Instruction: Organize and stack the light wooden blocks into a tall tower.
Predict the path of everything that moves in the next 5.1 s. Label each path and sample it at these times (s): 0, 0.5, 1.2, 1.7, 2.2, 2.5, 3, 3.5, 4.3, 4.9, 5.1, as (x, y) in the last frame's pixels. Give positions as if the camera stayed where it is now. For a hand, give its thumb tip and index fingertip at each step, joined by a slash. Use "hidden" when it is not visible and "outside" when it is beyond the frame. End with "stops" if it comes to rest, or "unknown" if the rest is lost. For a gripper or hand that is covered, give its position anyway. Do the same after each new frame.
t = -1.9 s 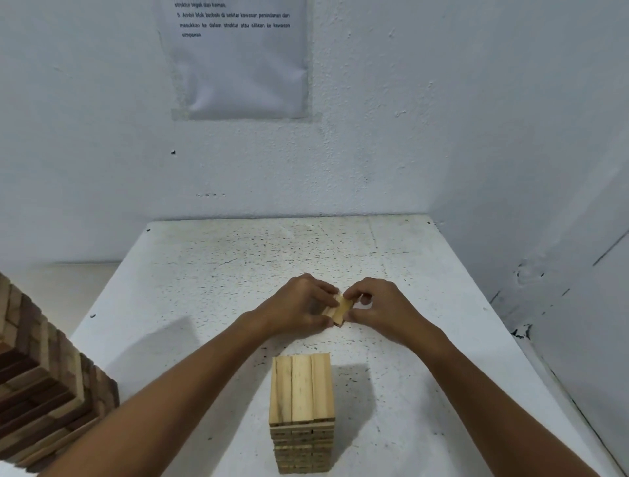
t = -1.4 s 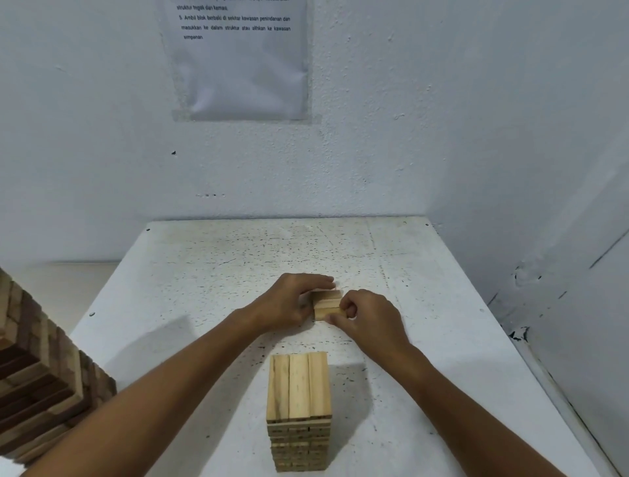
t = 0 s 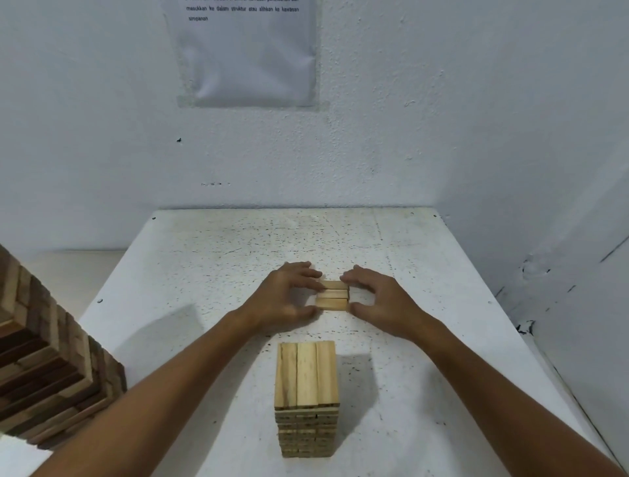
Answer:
row of three light wooden blocks: (332, 296) (333, 296) (323, 265) (307, 287) (308, 350) (308, 355) (309, 358) (309, 355) (311, 333) stops
left hand: (322, 310)/(326, 287) (324, 310)/(325, 275) (313, 282)/(312, 241) (289, 324)/(287, 250) (289, 393)/(288, 315) (290, 402)/(291, 324) (296, 404)/(292, 327) (294, 404)/(289, 328) (288, 466)/(277, 351) (294, 462)/(291, 364) (294, 458)/(294, 364)
right hand: (346, 305)/(339, 276) (341, 310)/(339, 272) (333, 282)/(331, 243) (317, 321)/(320, 252) (320, 393)/(318, 315) (321, 399)/(319, 320) (319, 404)/(319, 321) (320, 410)/(322, 314) (325, 466)/(335, 352) (315, 457)/(329, 349) (314, 460)/(327, 350)

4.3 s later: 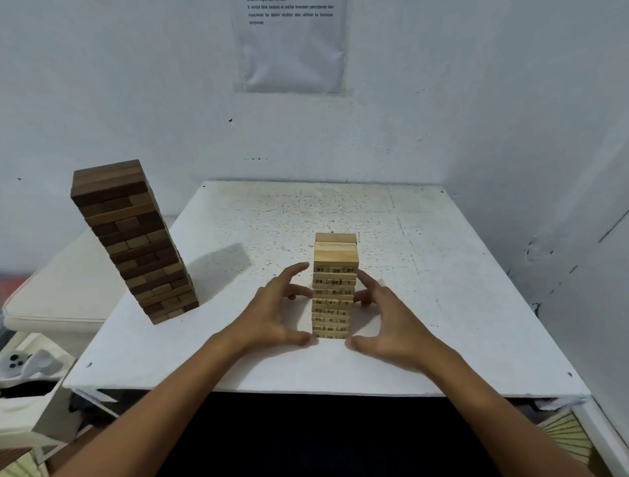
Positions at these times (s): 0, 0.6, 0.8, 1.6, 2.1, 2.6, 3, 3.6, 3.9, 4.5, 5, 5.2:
row of three light wooden blocks: (336, 249) (337, 250) (337, 250) (337, 250) (337, 249) (344, 239) (355, 226) (370, 206) (373, 200) (377, 192) (379, 187) (379, 187)
light wooden block tower: (334, 293) (335, 292) (335, 292) (334, 292) (335, 291) (341, 277) (353, 262) (366, 240) (370, 233) (374, 224) stops
left hand: (316, 340)/(309, 264) (321, 337)/(321, 268) (321, 335)/(322, 273) (329, 335)/(324, 266) (329, 334)/(320, 262) (336, 320)/(330, 254) (348, 302)/(342, 244) (365, 278)/(356, 223) (368, 270)/(358, 216) (371, 261)/(362, 212) (368, 266)/(350, 214) (360, 281)/(340, 226)
right hand: (344, 341)/(353, 266) (336, 337)/(349, 263) (336, 338)/(347, 264) (334, 338)/(347, 264) (334, 334)/(346, 261) (341, 319)/(349, 253) (351, 301)/(358, 241) (364, 276)/(370, 225) (367, 267)/(374, 218) (370, 258)/(377, 212) (380, 264)/(391, 220) (392, 275)/(402, 247)

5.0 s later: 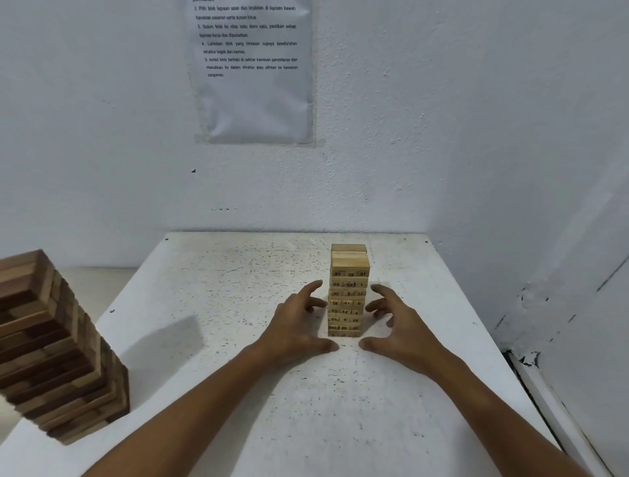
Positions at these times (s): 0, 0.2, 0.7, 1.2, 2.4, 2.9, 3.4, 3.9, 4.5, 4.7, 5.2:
dark wooden block tower: (54, 354) (54, 354) (54, 354) (54, 354) (55, 345) (56, 345) (61, 343) (77, 340) (155, 320) (185, 314) (227, 304)
left hand: (341, 346)/(321, 280) (329, 372)/(308, 297) outside/(248, 397) outside (90, 432)/(55, 344) (91, 432)/(61, 345) (96, 431)/(70, 350) (108, 427)/(88, 348) (171, 404)/(162, 333) (196, 397)/(187, 325) (231, 385)/(225, 313)
right hand: (355, 343)/(367, 286) (368, 360)/(379, 324) (260, 411)/(257, 373) (140, 417)/(140, 343) (93, 434)/(104, 321) (93, 431)/(101, 325) (101, 429)/(102, 329) (116, 424)/(111, 330) (176, 403)/(175, 317) (198, 398)/(205, 306) (233, 386)/(243, 300)

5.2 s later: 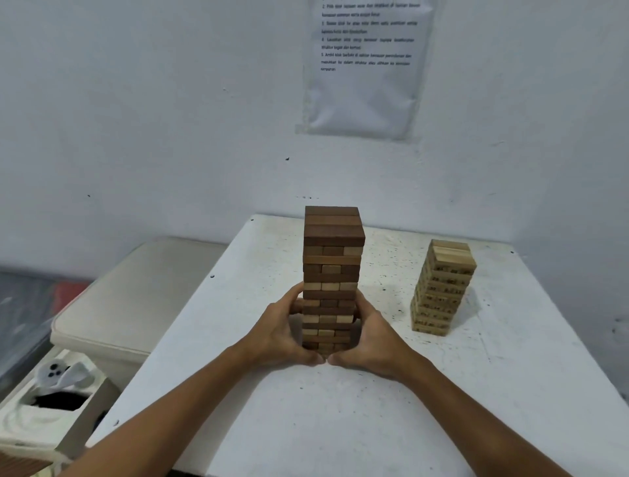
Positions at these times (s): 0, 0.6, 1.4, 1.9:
dark wooden block tower: (331, 281) (342, 275) (347, 255) (348, 254)
left hand: (324, 357)/(320, 291) (336, 346)/(331, 287) (338, 322)/(339, 271) (339, 322)/(339, 271)
right hand: (325, 359)/(335, 281) (334, 350)/(344, 279) (339, 326)/(352, 259) (340, 325)/(350, 260)

